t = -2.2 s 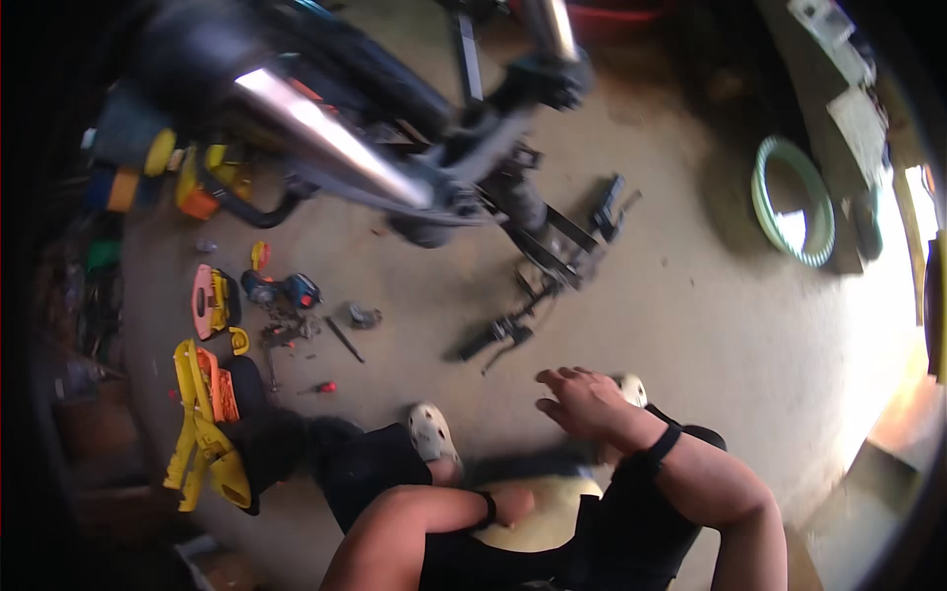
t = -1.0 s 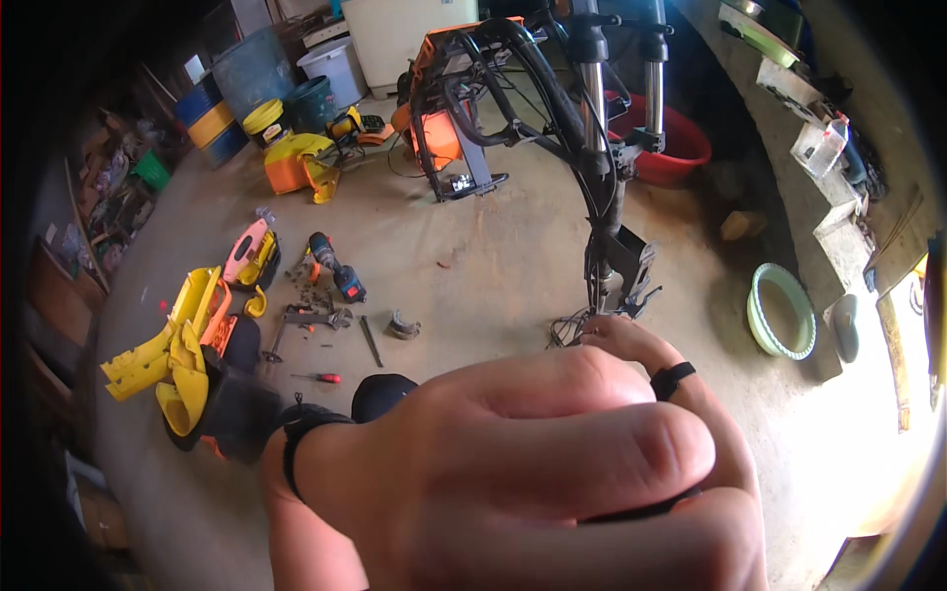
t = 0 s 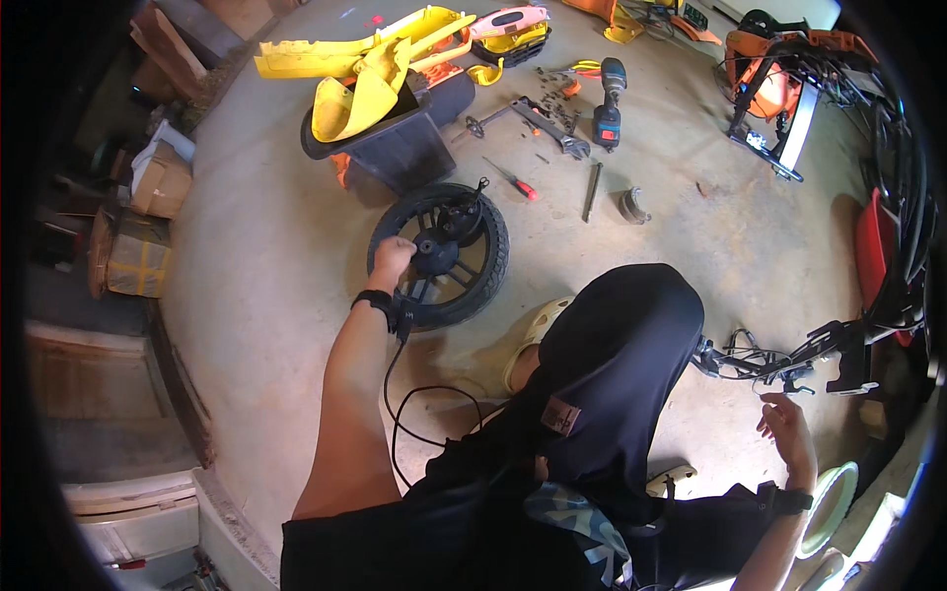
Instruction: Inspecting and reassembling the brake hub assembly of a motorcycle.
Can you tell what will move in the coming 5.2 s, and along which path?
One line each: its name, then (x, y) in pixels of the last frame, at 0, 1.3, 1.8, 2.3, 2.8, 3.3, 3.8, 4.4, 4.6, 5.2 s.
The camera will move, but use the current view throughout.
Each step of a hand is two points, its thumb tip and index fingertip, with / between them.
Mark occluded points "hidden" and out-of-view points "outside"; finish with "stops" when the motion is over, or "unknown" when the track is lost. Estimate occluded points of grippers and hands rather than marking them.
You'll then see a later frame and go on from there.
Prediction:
round black drum brake backing plate with lever arm: (460, 219) (575, 110) (858, 356) (785, 406) (766, 391) (797, 368) (760, 374) (760, 358) (773, 346) (779, 325)
left hand: (414, 247)/(410, 248) (524, 78)/(544, 74) (866, 246)/(880, 283) (832, 336)/(824, 367) (817, 301)/(807, 358) (828, 387)/(802, 309) (807, 413)/(777, 356) (807, 398)/(783, 342) (811, 408)/(793, 320) (792, 414)/(796, 278)
right hand: (765, 409)/(761, 400) (735, 425)/(739, 406) (839, 435)/(835, 407) (835, 455)/(807, 415) (816, 456)/(787, 427) (798, 426)/(801, 399) (740, 437)/(793, 388) (756, 456)/(819, 394) (749, 484)/(801, 464) (788, 552)/(762, 487)

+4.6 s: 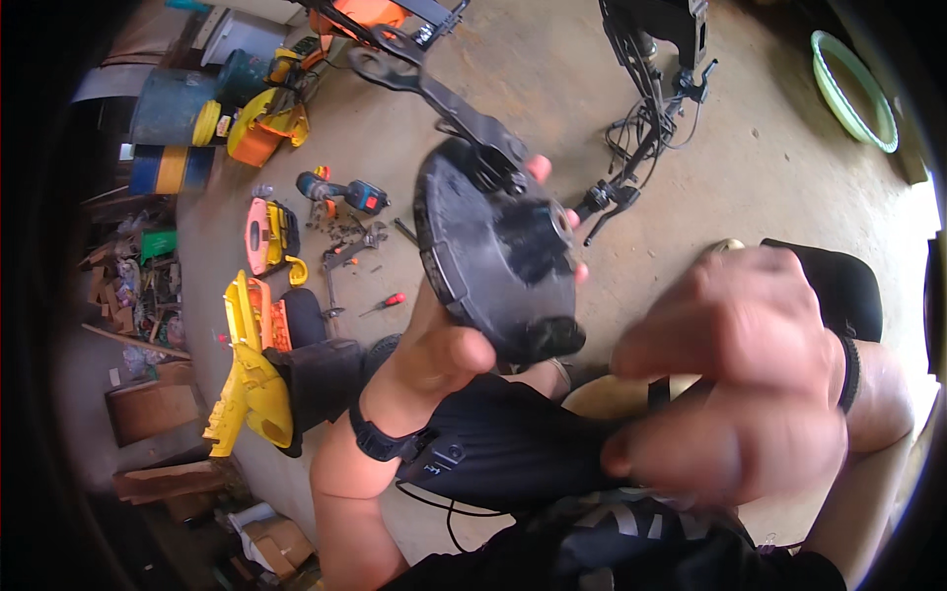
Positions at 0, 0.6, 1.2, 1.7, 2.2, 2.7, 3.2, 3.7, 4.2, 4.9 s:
round black drum brake backing plate with lever arm: (496, 251) (472, 234) (447, 238) (446, 260) (409, 230) (495, 291) (574, 305) (561, 243) (552, 240) (573, 234)
left hand: (480, 361)/(511, 161) (550, 319)/(435, 165) (552, 317)/(396, 172) (536, 355)/(368, 168) (254, 321)/(429, 123) (446, 447)/(504, 164) (535, 471)/(555, 199) (588, 361)/(531, 169) (593, 363)/(520, 146) (584, 301)/(547, 147)
right hand: (595, 446)/(613, 383) (683, 556)/(597, 452) (608, 404)/(580, 386) (624, 338)/(608, 320) (636, 339)/(643, 315) (654, 252)/(631, 172) (694, 206)/(652, 92) (709, 204)/(666, 65) (733, 227)/(687, 52) (656, 179)/(640, 267)

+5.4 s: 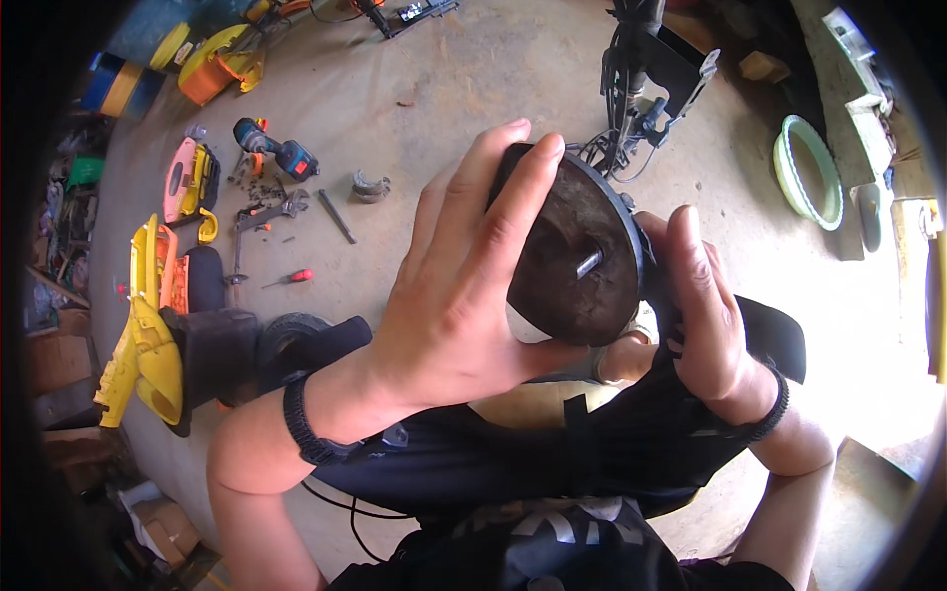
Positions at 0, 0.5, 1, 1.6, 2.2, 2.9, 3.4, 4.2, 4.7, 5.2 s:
round black drum brake backing plate with lever arm: (567, 247) (586, 257) (613, 269) (649, 259) (634, 256) (595, 235) (528, 237) (460, 252) (505, 276) (491, 277)
left hand: (569, 324)/(548, 128) (580, 351)/(544, 128) (617, 388)/(539, 154) (647, 378)/(558, 154) (673, 390)/(543, 155) (619, 325)/(558, 109) (508, 382)/(498, 139) (367, 139)/(527, 180) (370, 249)/(547, 231) (299, 185)/(551, 206)
right hand: (691, 206)/(601, 268) (719, 212)/(603, 188) (713, 231)/(621, 182) (729, 210)/(659, 151) (685, 256)/(660, 145) (740, 173)/(599, 169) (722, 334)/(679, 150) (554, 460)/(572, 431) (652, 248)/(639, 154) (641, 240)/(630, 193)

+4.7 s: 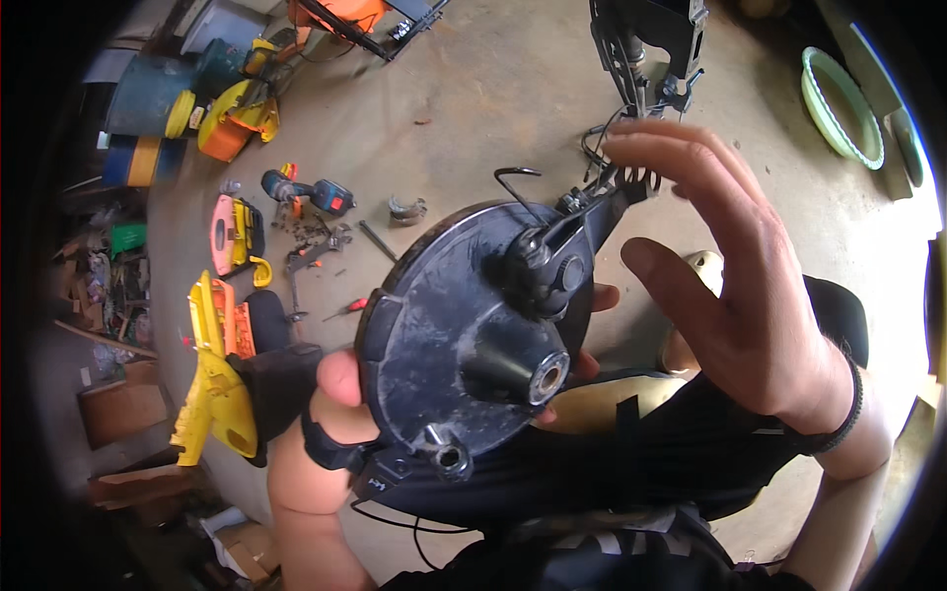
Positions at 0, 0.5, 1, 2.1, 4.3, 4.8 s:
round black drum brake backing plate with lever arm: (476, 328) (471, 325) (471, 318) (514, 358) (411, 283) (439, 297)
left hand: (281, 373)/(550, 248) (235, 319)/(548, 220) (228, 333)/(546, 212) (399, 482)/(562, 242) (195, 253)/(432, 159) (293, 186)/(491, 169)
right hand: (665, 250)/(622, 144) (651, 243)/(629, 189) (647, 248)/(629, 202) (667, 217)/(655, 129) (614, 312)/(616, 244) (606, 419)/(614, 371)

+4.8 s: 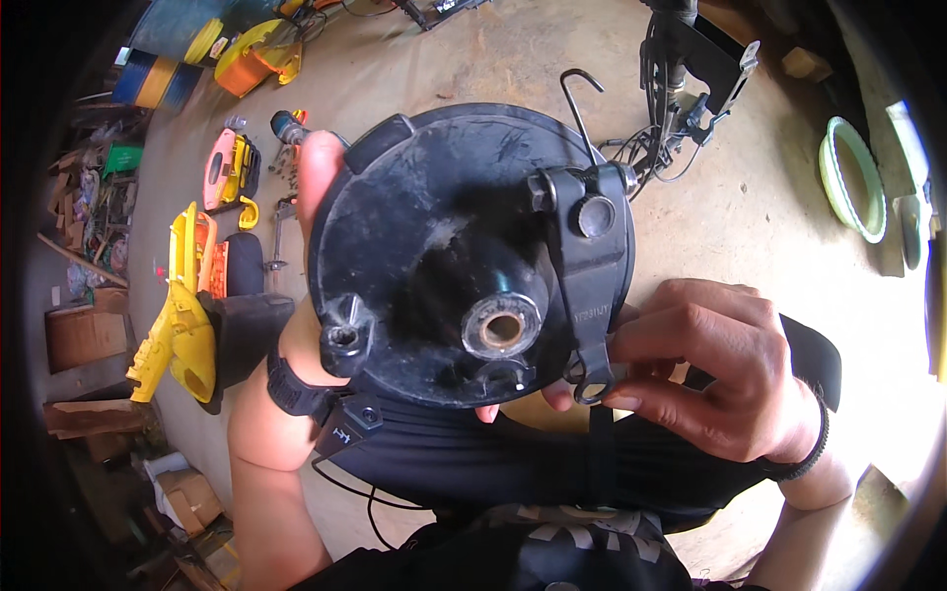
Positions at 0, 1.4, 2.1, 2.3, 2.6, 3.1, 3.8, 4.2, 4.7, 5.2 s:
round black drum brake backing plate with lever arm: (471, 254) (485, 277) (530, 322) (532, 327) (531, 322) (540, 318) (537, 312) (555, 317) (591, 294) (606, 321)
left hand: (349, 105)/(534, 148) (297, 152)/(556, 203) (394, 274)/(583, 285) (417, 287)/(578, 303) (420, 270)/(592, 278) (488, 234)/(605, 274) (441, 190)/(596, 267) (494, 317)/(606, 254) (564, 401)/(580, 198) (562, 382)/(601, 238)
right hand: (606, 407)/(624, 360) (613, 395)/(620, 349) (709, 275)/(685, 176) (704, 279)/(656, 210) (706, 272)/(667, 209) (713, 297)/(655, 211) (704, 304)/(658, 182) (698, 309)/(651, 178) (707, 289)/(658, 215) (703, 261)/(670, 233)

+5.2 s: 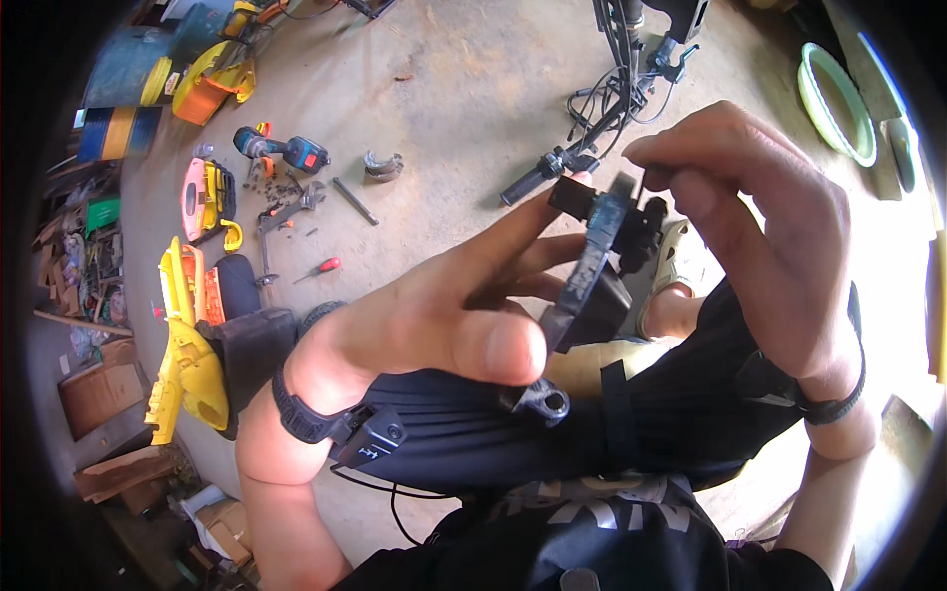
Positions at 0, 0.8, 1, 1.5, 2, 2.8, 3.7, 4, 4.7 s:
round black drum brake backing plate with lever arm: (592, 273) (581, 242) (570, 249) (573, 247) (576, 234) (588, 242) (508, 189) (680, 186) (767, 108)
left hand: (536, 355)/(576, 185) (605, 332)/(572, 193) (556, 298)/(570, 218) (607, 344)/(571, 201) (581, 404)/(508, 85) (575, 377)/(539, 73) (477, 297)/(501, 103) (710, 353)/(605, 102) (793, 252)/(626, 44)
right hand: (692, 191)/(649, 164) (684, 188)/(613, 142) (703, 214)/(622, 164) (702, 197)/(615, 123) (721, 180)/(657, 109) (694, 149)/(634, 117) (684, 382)/(755, 239) (689, 292)/(702, 114) (825, 174)/(756, 148)

